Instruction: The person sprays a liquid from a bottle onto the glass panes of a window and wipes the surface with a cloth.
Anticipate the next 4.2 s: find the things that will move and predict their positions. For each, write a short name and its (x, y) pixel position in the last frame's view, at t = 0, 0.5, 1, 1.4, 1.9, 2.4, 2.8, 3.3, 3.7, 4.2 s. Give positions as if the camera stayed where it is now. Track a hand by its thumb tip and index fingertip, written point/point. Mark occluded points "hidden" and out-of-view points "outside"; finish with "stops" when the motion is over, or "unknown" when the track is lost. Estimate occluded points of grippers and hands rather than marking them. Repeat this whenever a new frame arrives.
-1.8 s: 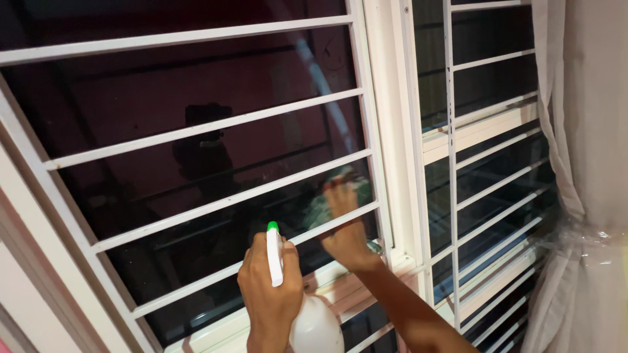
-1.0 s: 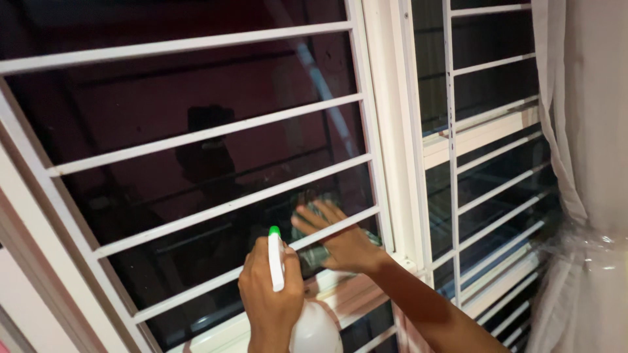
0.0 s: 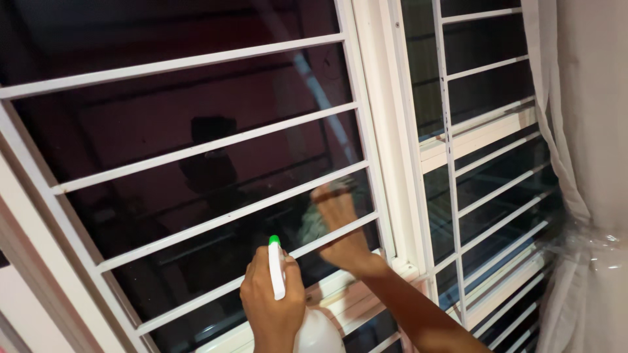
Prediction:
white spray bottle with green nozzle: (309, 324) (312, 322) (312, 317) (313, 317) (312, 318) (308, 324) (304, 322) (302, 318) (307, 339) (295, 335)
green checkered cloth: (326, 209) (330, 245) (336, 209) (338, 212) (351, 250) (341, 246) (343, 259) (340, 259) (347, 249) (322, 219)
left hand: (288, 260)/(284, 258) (290, 259)/(285, 255) (290, 259)/(285, 255) (291, 261)/(285, 256) (290, 257)/(285, 255) (287, 257)/(283, 257) (285, 260)/(281, 262) (284, 256)/(280, 257) (293, 272)/(281, 258) (294, 293)/(280, 276)
right hand: (311, 242)/(318, 197) (313, 261)/(305, 222) (320, 237)/(328, 192) (325, 238)/(339, 194) (322, 258)/(355, 241) (330, 258)/(346, 222) (334, 278)/(336, 254) (326, 276)/(322, 271) (342, 244)/(343, 237) (317, 258)/(311, 234)

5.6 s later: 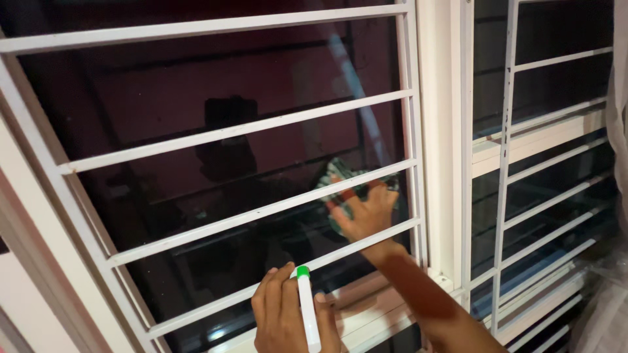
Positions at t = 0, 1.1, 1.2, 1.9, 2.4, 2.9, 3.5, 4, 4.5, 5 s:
white spray bottle with green nozzle: (313, 343) outside outside outside outside outside outside outside stops
green checkered cloth: (353, 186) (351, 227) (366, 216) (353, 231) (349, 233) (358, 241) (369, 202) (344, 188) (352, 233) (350, 202)
left hand: (316, 299)/(299, 277) (320, 281)/(306, 271) (327, 282)/(316, 277) (331, 300)/(325, 302) (327, 295)/(323, 290) (325, 287)/(316, 289) (326, 285)/(318, 287) (324, 287)/(318, 285) (322, 283)/(319, 278) (322, 282)/(316, 284)
right hand: (327, 213)/(331, 186) (339, 257)/(337, 220) (343, 236)/(355, 202) (333, 278)/(323, 254) (324, 276)/(318, 254) (349, 276)/(335, 260) (342, 224)/(343, 193) (327, 228)/(318, 202) (342, 272)/(323, 254) (354, 208)/(362, 195)

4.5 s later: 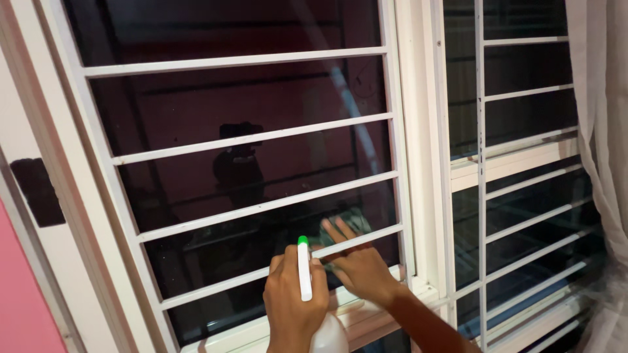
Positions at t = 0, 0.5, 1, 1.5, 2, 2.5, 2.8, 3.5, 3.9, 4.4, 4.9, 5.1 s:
white spray bottle with green nozzle: (325, 328) (326, 331) (324, 334) (332, 313) (307, 283) (324, 266) (309, 267) (300, 275) (297, 273) (300, 275) (302, 277) (307, 279)
green checkered cloth: (343, 233) (341, 205) (369, 233) (371, 207) (355, 141) (359, 163) (376, 160) (380, 157) (328, 138) (337, 169) (346, 161) (352, 158)
left hand: (313, 262)/(311, 259) (314, 263)/(309, 266) (315, 266)/(310, 266) (326, 238)/(309, 221) (295, 209)/(291, 213) (323, 182)/(313, 187) (318, 177)/(304, 175) (314, 175)/(314, 189) (294, 175)/(293, 194) (300, 178)/(298, 193) (308, 183)/(298, 197) (310, 188)/(303, 201)
right hand: (335, 267)/(319, 250) (343, 209)/(350, 199) (363, 223)/(367, 203) (364, 211)/(359, 194) (328, 183)/(324, 150) (339, 190)/(340, 160) (355, 175)/(375, 142) (358, 176)/(380, 144) (321, 186)/(311, 171) (326, 210)/(310, 198) (329, 190)/(319, 175) (340, 169)/(334, 152)

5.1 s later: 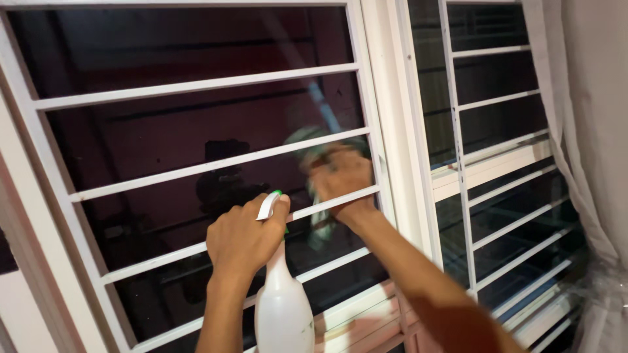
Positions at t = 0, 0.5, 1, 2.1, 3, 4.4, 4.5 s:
green checkered cloth: (326, 169) (326, 177) (319, 213) (314, 195) (319, 160) (304, 183) (329, 179)
right hand: (315, 180)/(308, 163) (314, 184)/(317, 162) (318, 238)/(302, 230) (305, 220)/(297, 199) (293, 173)/(294, 150) (291, 206)/(286, 187) (299, 195)/(302, 174)

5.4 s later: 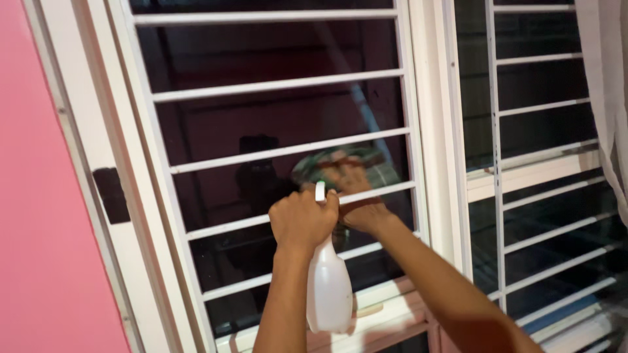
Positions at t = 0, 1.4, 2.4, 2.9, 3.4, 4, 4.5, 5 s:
white spray bottle with green nozzle: (328, 269) (325, 265) (325, 266) (318, 268) (301, 273) (308, 270) (312, 269) (313, 269)
green checkered cloth: (345, 175) (374, 171) (358, 171) (373, 178) (346, 185) (369, 181) (348, 195) (351, 169)
left hand: (331, 191)/(315, 203) (327, 187)/(316, 201) (326, 188)/(315, 201) (309, 192)/(297, 199) (290, 197)/(288, 211) (288, 194)/(285, 207) (295, 195)/(293, 209) (298, 194)/(294, 209)
right hand: (324, 202)/(319, 179) (344, 195)/(357, 154) (327, 207)/(337, 164) (331, 195)/(356, 151) (315, 226)/(324, 180) (330, 205)/(345, 153) (357, 249)/(322, 219) (321, 206)/(332, 173)

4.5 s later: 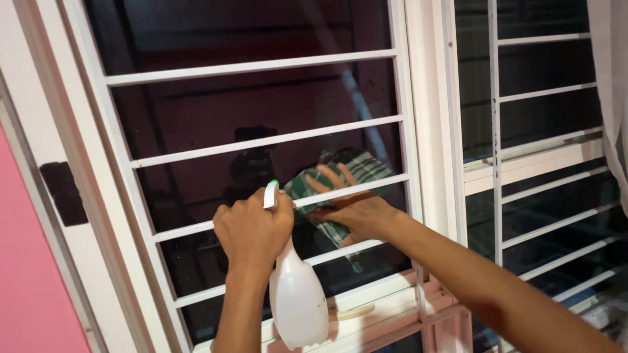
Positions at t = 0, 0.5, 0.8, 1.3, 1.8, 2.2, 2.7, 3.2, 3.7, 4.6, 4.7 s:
white spray bottle with green nozzle: (295, 277) (297, 276) (280, 281) (278, 281) (297, 278) (301, 275) (300, 276) (303, 281) stops
green checkered cloth: (339, 191) (342, 163) (335, 236) (341, 152) (343, 168) (373, 156) (347, 178) (345, 185) (376, 158) (351, 185) (342, 173)
left hand: (277, 194)/(276, 209) (280, 193)/(276, 209) (268, 196)/(262, 211) (265, 196)/(260, 213) (290, 193)/(285, 207) (289, 192)/(286, 207) (291, 191)/(285, 203) (293, 192)/(286, 205) (298, 188)/(295, 207) stops
right hand: (347, 250)/(310, 217) (309, 204)/(322, 168) (362, 264)/(331, 275) (336, 188)/(324, 173) (321, 213)/(322, 194) (333, 187)/(336, 160) (336, 220)/(326, 199) (339, 210)/(336, 192) (344, 196)/(343, 165) (336, 221)/(328, 205) (331, 200)/(333, 187)

